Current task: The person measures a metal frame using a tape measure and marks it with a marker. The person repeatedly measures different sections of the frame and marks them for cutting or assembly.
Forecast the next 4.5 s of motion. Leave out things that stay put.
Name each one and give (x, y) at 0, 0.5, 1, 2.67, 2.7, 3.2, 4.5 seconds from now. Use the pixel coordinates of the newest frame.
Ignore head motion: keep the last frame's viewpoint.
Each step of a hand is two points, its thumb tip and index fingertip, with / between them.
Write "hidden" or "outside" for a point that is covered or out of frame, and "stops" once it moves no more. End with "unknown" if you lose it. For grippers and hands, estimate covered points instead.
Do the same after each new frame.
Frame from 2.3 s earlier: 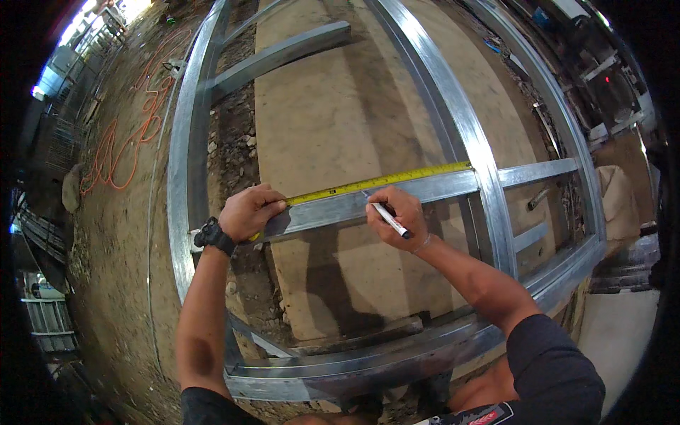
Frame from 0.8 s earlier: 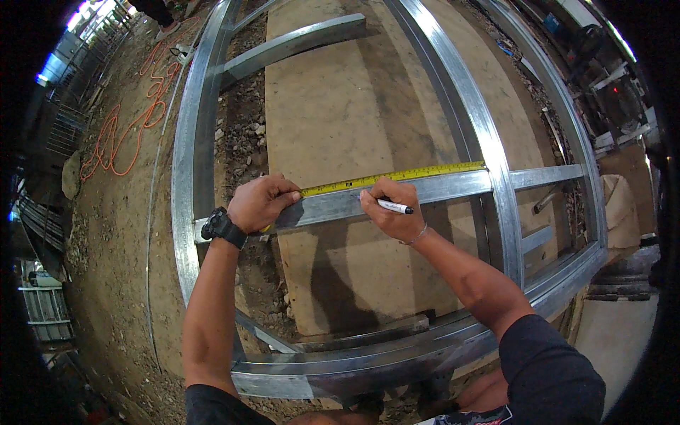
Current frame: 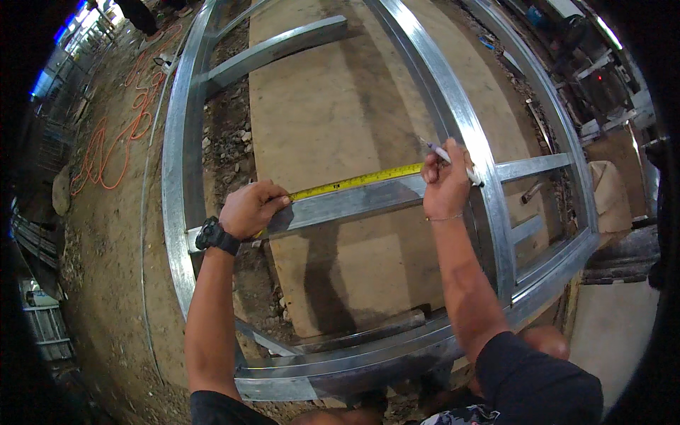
purple tape measure with yellow blade: (345, 185) (343, 185) (339, 186) (336, 191) (336, 191) (335, 186) (325, 192)
white marker with black end: (450, 161) (390, 204) (379, 201) (382, 197) (388, 192) (373, 180) (378, 184)
left hand: (285, 201)/(286, 198) (285, 202)/(286, 199) (286, 202)/(286, 199) (286, 205)/(286, 203) (285, 206)/(285, 203) (284, 201)/(283, 198) (232, 223)/(224, 216)
right hand: (450, 138)/(447, 147) (357, 193)/(368, 201) (350, 190)/(364, 204) (351, 183)/(359, 189) (358, 178)/(361, 183) (356, 181)/(354, 177) (361, 181)/(360, 179)

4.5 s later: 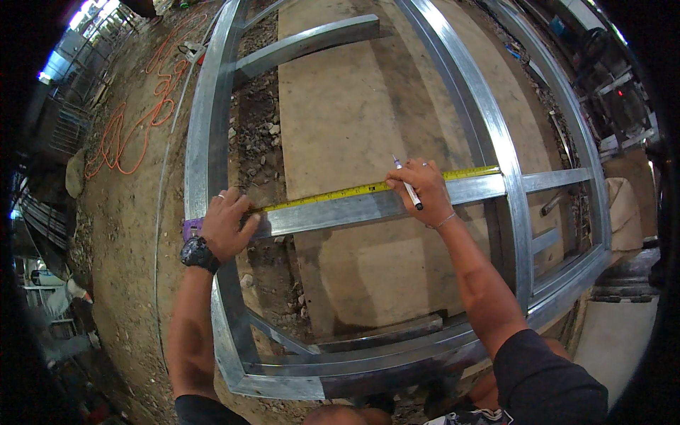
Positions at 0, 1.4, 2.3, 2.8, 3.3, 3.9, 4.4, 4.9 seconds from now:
purple tape measure with yellow blade: (356, 191) (347, 191) (344, 192) (337, 194) (337, 194) (331, 194) stops
white marker with black end: (409, 187) (416, 183) (370, 225) (361, 217) (359, 218) (360, 214) (344, 217) (343, 218)
left hand: (257, 217)/(249, 209) (293, 200)/(290, 200) (295, 201)/(293, 201) stops
right hand: (392, 183)/(392, 180) (397, 178)/(396, 174) (351, 217)/(361, 216) (336, 208)/(347, 213) (333, 209)/(348, 215) (334, 205)/(348, 212) (320, 209)/(334, 214) (320, 209)/(335, 214)

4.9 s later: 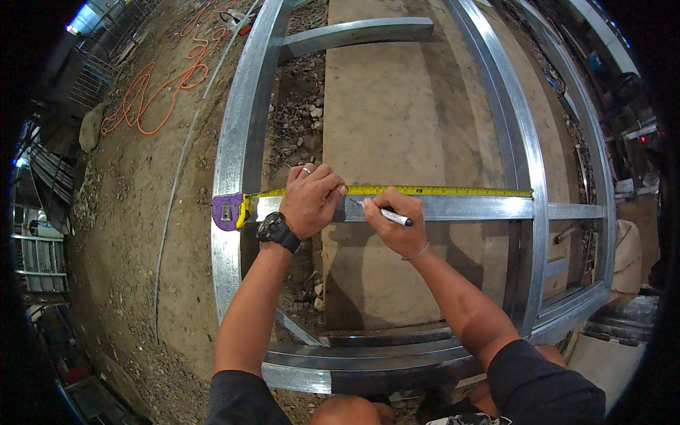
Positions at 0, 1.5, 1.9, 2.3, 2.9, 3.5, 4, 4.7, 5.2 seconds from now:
purple tape measure with yellow blade: (372, 190) (360, 190) (363, 190) (363, 189) (359, 189) (357, 189) (343, 189) stops
white marker with black end: (388, 215) (405, 193) (409, 194) (409, 193) (390, 229) (348, 233) (348, 217) stops
left hand: (340, 189)/(339, 189) (249, 198)/(244, 192) (282, 197)/(282, 189) (281, 194)/(283, 189) (282, 195)/(284, 189) stops
right hand: (366, 202)/(380, 210) (394, 189)/(391, 183) (394, 188)/(392, 183) (395, 188)/(393, 182) (369, 221)/(367, 206) (332, 229)/(329, 221) (325, 212)/(333, 207) (321, 213)/(332, 212) (322, 213)/(332, 212)

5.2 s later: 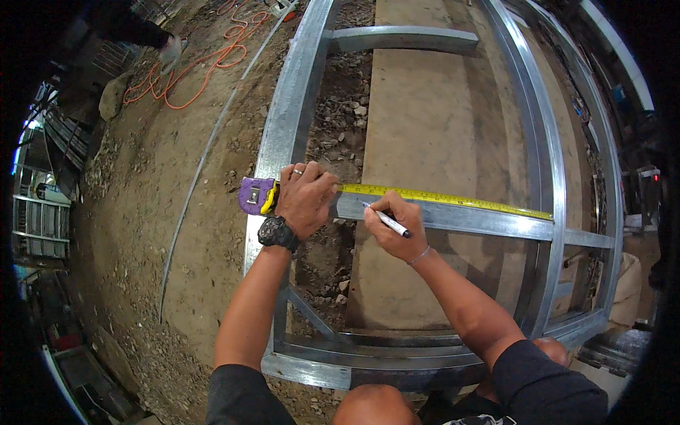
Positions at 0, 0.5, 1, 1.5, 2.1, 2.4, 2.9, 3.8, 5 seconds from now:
purple tape measure with yellow blade: (382, 190) (392, 193) (392, 192) (359, 189) (353, 189) (354, 188) (354, 188) (421, 198) (423, 196)
white marker with black end: (389, 221) (375, 220) (375, 219) (387, 200) (385, 196) (387, 197) (386, 196) (370, 204) (372, 196)
left hand: (329, 190)/(333, 184) (331, 189)/(333, 183) (331, 188)/(333, 183) (331, 189)/(333, 184) (290, 185)/(288, 177) (283, 186)/(273, 179) (283, 191)/(286, 180) (275, 301)/(254, 279) (275, 296)/(255, 277)
right hand: (367, 212)/(377, 212) (354, 209)/(364, 210) (353, 210)/(363, 208) (374, 188)/(372, 180) (375, 188)/(373, 184) (376, 189)/(374, 184) (376, 188)/(374, 184) (365, 201)/(363, 189) (365, 198)/(364, 184)

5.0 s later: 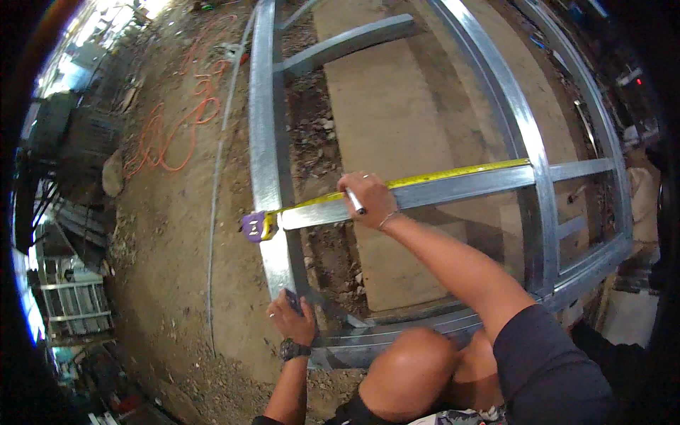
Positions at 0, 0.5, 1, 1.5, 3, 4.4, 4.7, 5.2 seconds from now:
purple tape measure with yellow blade: (395, 184) (392, 181) (335, 194) (344, 193) (369, 186) stops
white marker with black end: (353, 198) (353, 193) (359, 194) (368, 193) (391, 183) (419, 177) stops
left hand: (302, 302)/(281, 291) (277, 282)/(274, 278) (285, 215)/(279, 199) (289, 207)/(291, 201) (284, 207)/(285, 201) (290, 209)/(292, 203) stops
right hand: (347, 201)/(342, 190) (348, 191)/(343, 187) (352, 193)/(347, 187) (358, 190)/(355, 185) (379, 182)/(382, 166) (404, 167)/(407, 166) stops

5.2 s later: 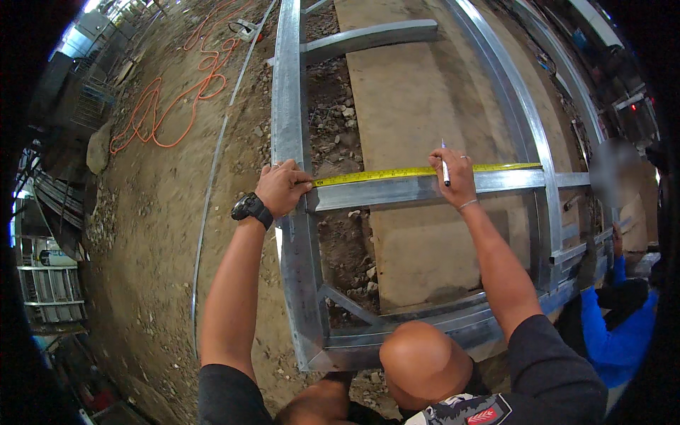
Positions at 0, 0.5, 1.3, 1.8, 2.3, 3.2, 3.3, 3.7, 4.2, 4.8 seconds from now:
white marker with black end: (445, 168) (440, 171) (454, 169) (379, 204) (446, 173) (426, 197) (401, 220) (366, 219) (365, 196) (358, 199)
right hand: (432, 159)/(434, 157) (430, 169)/(426, 161) (441, 155)/(440, 149) (359, 200)/(365, 194) (428, 167)/(431, 161) (409, 187)/(410, 175) (382, 209)/(379, 196) (348, 212)/(344, 201) (341, 194)/(344, 187) (332, 193)/(347, 196)

